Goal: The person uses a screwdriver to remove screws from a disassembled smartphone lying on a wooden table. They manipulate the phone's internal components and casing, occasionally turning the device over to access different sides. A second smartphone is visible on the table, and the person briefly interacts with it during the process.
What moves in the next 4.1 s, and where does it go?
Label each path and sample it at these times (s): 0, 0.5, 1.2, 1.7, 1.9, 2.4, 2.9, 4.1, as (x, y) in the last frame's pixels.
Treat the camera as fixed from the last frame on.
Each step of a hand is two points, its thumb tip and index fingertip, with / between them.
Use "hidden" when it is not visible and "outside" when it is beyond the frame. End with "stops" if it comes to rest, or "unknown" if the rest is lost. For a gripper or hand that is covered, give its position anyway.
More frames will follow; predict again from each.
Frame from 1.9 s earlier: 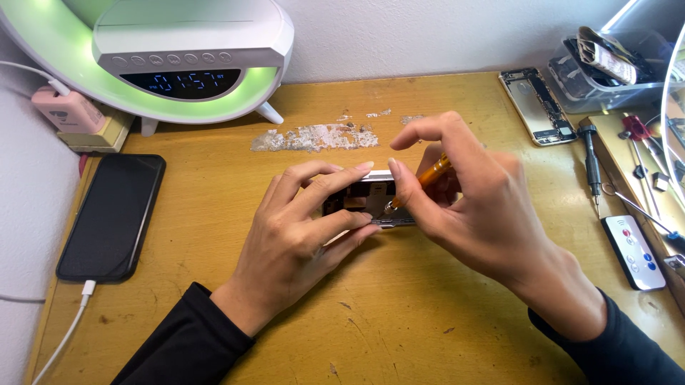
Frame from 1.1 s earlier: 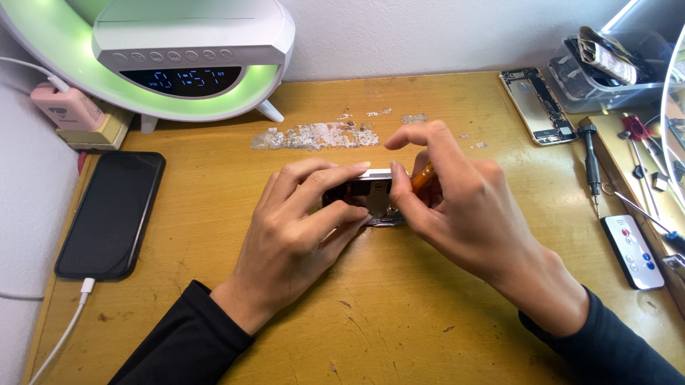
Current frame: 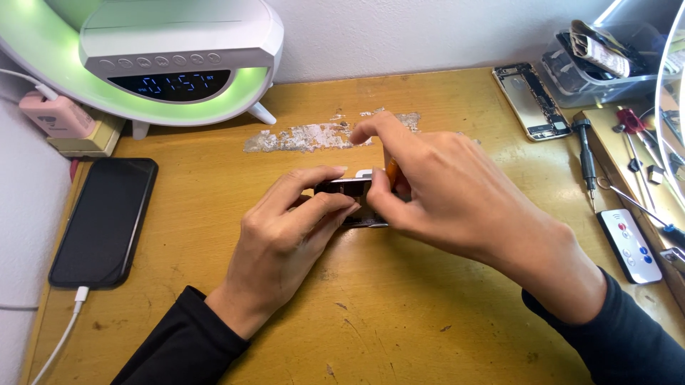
orange precision screwdriver: (392, 174) (388, 178) (391, 180) (394, 181) (394, 186) (403, 183) (405, 181) (438, 180)
left hand: (350, 207)/(347, 204) (351, 205)/(346, 203) (355, 206)/(348, 204) (358, 211)/(349, 206) (365, 216)/(355, 207) (370, 226)/(351, 220) (363, 218)/(350, 219) (361, 217)/(347, 217)
right hand: (380, 180)/(357, 144) (349, 183)/(336, 132) (359, 181)/(349, 148) (375, 180)/(357, 166) (367, 193)/(364, 168) (377, 183)/(373, 155) (379, 170)/(383, 149) (417, 172)/(405, 156)

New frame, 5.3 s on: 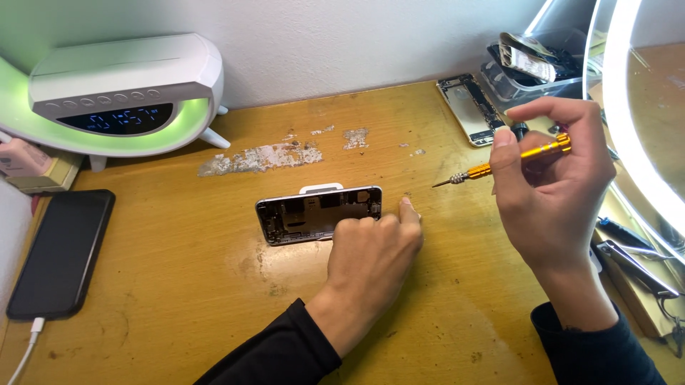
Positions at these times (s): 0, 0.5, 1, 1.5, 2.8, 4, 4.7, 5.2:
orange precision screwdriver: (507, 163) (494, 167) (480, 176) (391, 198) (309, 184) (303, 195) stops
opened silver smartphone: (320, 215) (320, 215) (320, 215) (320, 215) (301, 218) (294, 217) stops
left hand: (394, 237)/(404, 202) (386, 263)/(378, 239) (348, 303)/(333, 303) (284, 294)/(272, 300) (274, 224)/(267, 214) (141, 93)/(127, 74) (152, 86)/(131, 90) (150, 85)/(131, 88)
right hand: (496, 131)/(514, 122) (482, 138)/(499, 126) (468, 147)/(483, 138) (366, 185)/(373, 160) (281, 181)/(284, 170) (282, 204)/(275, 182) (297, 206)/(271, 180) (277, 200)/(270, 181)

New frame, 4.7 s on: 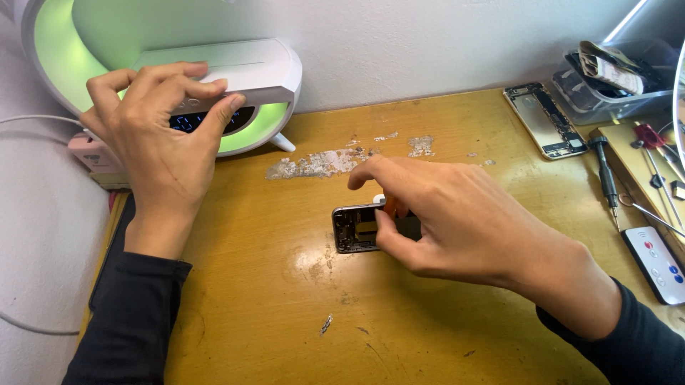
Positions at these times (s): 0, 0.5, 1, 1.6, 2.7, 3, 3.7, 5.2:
orange precision screwdriver: (391, 207) (392, 210) (392, 207) (402, 198) (374, 215) (377, 216) (379, 213) (361, 203)
opened silver smartphone: (379, 228) (379, 228) (379, 228) (379, 228) (379, 228) (379, 228) (379, 228) (358, 240)
left hand: (237, 91)/(219, 95) (235, 89)/(218, 93) (235, 92)/(218, 89) (310, 215)/(294, 209) (367, 270)/(323, 282) (289, 220)/(264, 243) (176, 278)/(131, 242) (338, 236)/(343, 229)
right hand: (384, 218)/(356, 190) (365, 211)/(356, 191) (368, 212)/(352, 173) (370, 200)/(353, 170) (348, 223)/(334, 191) (347, 221)/(333, 190) (352, 215)/(339, 187) (340, 200)/(324, 175)

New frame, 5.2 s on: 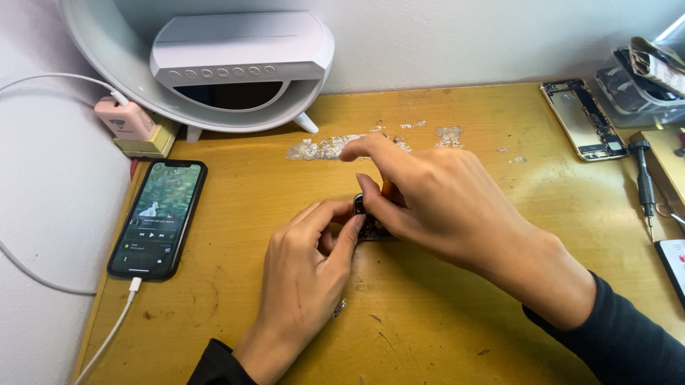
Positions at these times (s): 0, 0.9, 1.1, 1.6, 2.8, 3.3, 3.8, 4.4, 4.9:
orange precision screwdriver: (386, 188) (388, 186) (387, 188) (392, 185) (390, 190) (390, 189) (395, 185) (411, 173) (456, 153)
opened silver smartphone: (383, 225) (384, 228) (386, 219) (400, 219) stops
left hand: (359, 221)/(365, 214) (359, 221)/(363, 216) (362, 220)/(364, 212) (299, 245)/(269, 207) (244, 259)/(232, 235) (371, 253)/(367, 241) (379, 251)/(371, 242) (385, 269)/(382, 259) (383, 266)/(377, 254)
right hand: (365, 184)/(350, 156) (359, 189)/(365, 172) (375, 201)/(357, 172) (362, 191)/(362, 170) (380, 204)/(357, 175) (361, 200)/(363, 172) (368, 193)/(358, 167) (379, 181)/(372, 157) (420, 150)/(416, 120)

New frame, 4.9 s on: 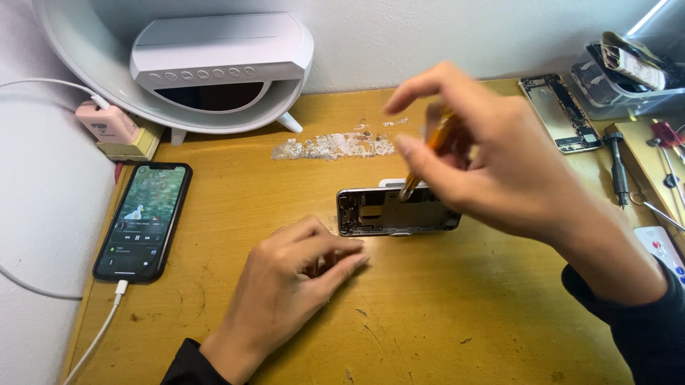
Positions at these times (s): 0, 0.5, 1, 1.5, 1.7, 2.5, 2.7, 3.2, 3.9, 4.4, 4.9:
orange precision screwdriver: (430, 150) (552, 167) (454, 161) (470, 161) (478, 160) (516, 159) (424, 187) (379, 199) (373, 204) (370, 218) (370, 215)
opened silver smartphone: (397, 211) (389, 208) (331, 160) (384, 205) (400, 206) (406, 214) stops
white plastic phone stand: (394, 184) (397, 195) (399, 203) (532, 148) stops
left hand: (367, 262)/(362, 250) (336, 194)/(337, 192) (271, 162)/(274, 163) (336, 192)/(333, 194) (351, 195)/(346, 201) (359, 201)/(356, 190) (345, 221)/(350, 185) (350, 250)/(355, 176) stops
right hand: (396, 148)/(391, 118) (553, 119)/(549, 99) (409, 213)/(400, 177) (535, 159)/(543, 128) (536, 163)/(545, 129) (493, 137)/(457, 154) (398, 192)/(408, 143) (361, 214)/(372, 164) (356, 217)/(364, 171) (342, 223)/(354, 187) (355, 240)/(333, 208)

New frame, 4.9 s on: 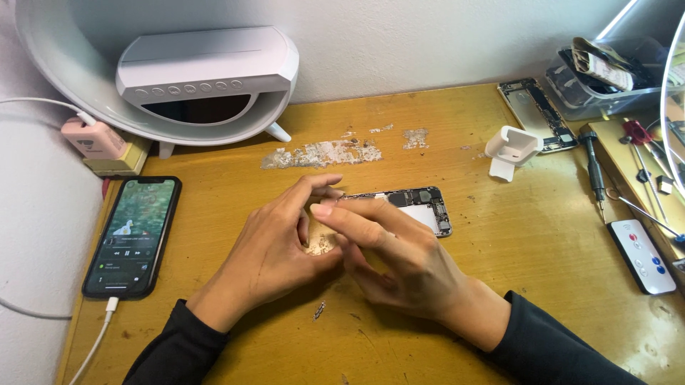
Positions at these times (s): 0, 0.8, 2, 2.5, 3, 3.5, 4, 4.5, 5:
orange precision screwdriver: (361, 219) (361, 215) (367, 208) (380, 194) (371, 202) (359, 218) (350, 222) (353, 217) (352, 217)
left hand: (343, 250)/(341, 184) (342, 250)/(342, 187) (346, 250)/(348, 188) (346, 239)/(342, 238) (335, 242)/(329, 238) (336, 238)/(327, 232) (347, 245)/(343, 197) (351, 242)/(345, 202) (351, 244)/(347, 202)
right hand: (347, 244)/(324, 214) (356, 222)/(343, 187) (354, 217)/(351, 170) (367, 203)/(393, 140) (355, 213)/(367, 162) (336, 223)/(341, 182) (338, 229)/(328, 186) (336, 224)/(331, 183) (349, 227)/(325, 189)

